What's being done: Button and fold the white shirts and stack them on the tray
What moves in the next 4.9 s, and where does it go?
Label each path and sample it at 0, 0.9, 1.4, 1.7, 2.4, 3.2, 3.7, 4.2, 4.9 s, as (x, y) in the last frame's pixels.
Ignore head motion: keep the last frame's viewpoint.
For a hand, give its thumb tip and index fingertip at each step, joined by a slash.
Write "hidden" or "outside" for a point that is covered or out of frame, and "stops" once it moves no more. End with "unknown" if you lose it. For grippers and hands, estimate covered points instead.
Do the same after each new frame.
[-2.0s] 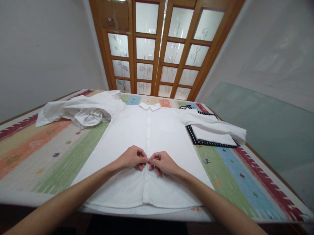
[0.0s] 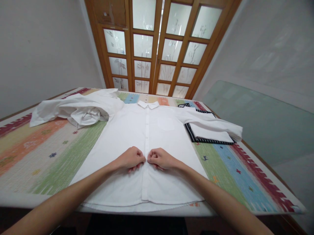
left hand: (144, 161)/(142, 164) (141, 158)/(144, 157) (139, 161)/(143, 148) (136, 160)/(140, 145) (134, 139)/(135, 131) (133, 139)/(134, 131) (133, 138)/(131, 128) (135, 126)/(132, 120) (136, 114)/(133, 110)
right hand: (149, 161)/(150, 162) (147, 161)/(146, 160) (145, 165)/(144, 164) (149, 183)/(149, 183) (150, 200)/(137, 180) (147, 142)/(145, 140) (145, 137)/(146, 137) (142, 133)/(144, 125) (141, 135)/(143, 125)

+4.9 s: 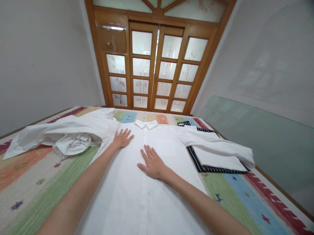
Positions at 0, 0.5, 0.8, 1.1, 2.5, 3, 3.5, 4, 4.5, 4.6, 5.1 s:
left hand: (133, 136)/(130, 131) (132, 137)/(131, 132) (134, 141)/(132, 134) (134, 141)/(132, 134) (139, 130)/(139, 126) (139, 130)/(138, 125) (140, 130)/(137, 124) (139, 129)/(136, 124) (134, 128)/(131, 124) stops
right hand: (137, 165)/(141, 151) (151, 148)/(153, 140) (160, 138)/(165, 133) (162, 137)/(167, 132) (154, 130)/(155, 126) (155, 131)/(156, 126) (154, 129)/(157, 125) (154, 129)/(157, 126) (156, 128)/(160, 125) (157, 128)/(161, 125) (161, 129)/(166, 125)

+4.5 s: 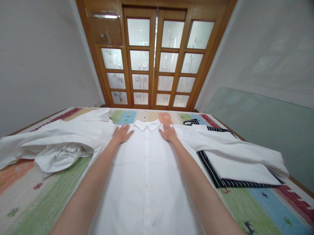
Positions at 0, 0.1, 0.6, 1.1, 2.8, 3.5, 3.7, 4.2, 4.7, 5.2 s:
white long-sleeved button-up shirt: (147, 175) (147, 175) (147, 175) (147, 175) (150, 184) (151, 183) (151, 185) (150, 185) (152, 183) (151, 178)
left hand: (134, 131)/(131, 126) (132, 131)/(129, 126) (132, 131)/(128, 126) (131, 130)/(128, 126) (124, 139)/(127, 140) (129, 140)/(126, 131) (131, 141)/(129, 134) (130, 140)/(128, 133) (116, 132)/(114, 127) (117, 142)/(113, 132)
right hand: (159, 129)/(163, 125) (161, 129)/(165, 124) (165, 130)/(171, 125) (169, 131)/(171, 127) (223, 138)/(227, 128) (153, 154)/(146, 148) (159, 145)/(153, 142) (159, 137)/(164, 123) (149, 142)/(142, 136) (181, 131)/(177, 130)

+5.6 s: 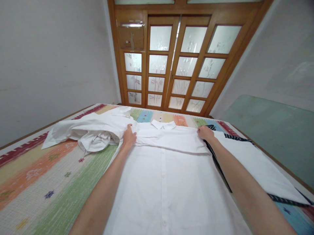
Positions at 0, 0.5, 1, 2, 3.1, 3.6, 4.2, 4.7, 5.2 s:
white long-sleeved button-up shirt: (163, 172) (163, 175) (163, 175) (164, 177) (163, 178) (163, 175) (162, 173) (162, 176) (162, 176)
left hand: (134, 133)/(132, 125) (145, 135)/(147, 129) (153, 143)/(152, 136) (153, 143)/(153, 138) (150, 151)/(152, 151) (149, 152)/(150, 153) (148, 150)/(148, 144) (150, 150)/(148, 148) (149, 144)/(147, 143)
right hand: (199, 131)/(197, 132) (203, 139)/(199, 137) (205, 150)/(201, 144) (202, 161)/(200, 157) (204, 157)/(203, 158) (189, 140)/(194, 138) (187, 136)/(190, 132) (187, 136)/(190, 132) (188, 143)/(193, 138)

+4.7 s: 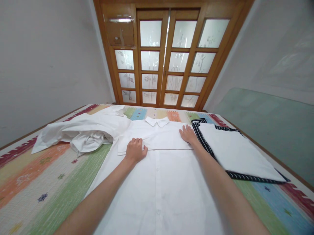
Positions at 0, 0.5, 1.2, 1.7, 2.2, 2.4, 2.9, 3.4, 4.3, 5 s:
left hand: (144, 146)/(142, 144) (143, 140)/(141, 140) (135, 125)/(135, 126) (135, 129)/(135, 130) (113, 119)/(109, 116) (90, 122)/(81, 125) (80, 126)/(75, 127) (105, 115)/(96, 95) (125, 126)/(124, 124) (133, 121)/(137, 118)
right hand: (180, 131)/(184, 127) (181, 136)/(186, 132) (185, 138)/(186, 136) (183, 139)/(188, 134) (175, 141)/(176, 134) (175, 141)/(176, 134) unknown

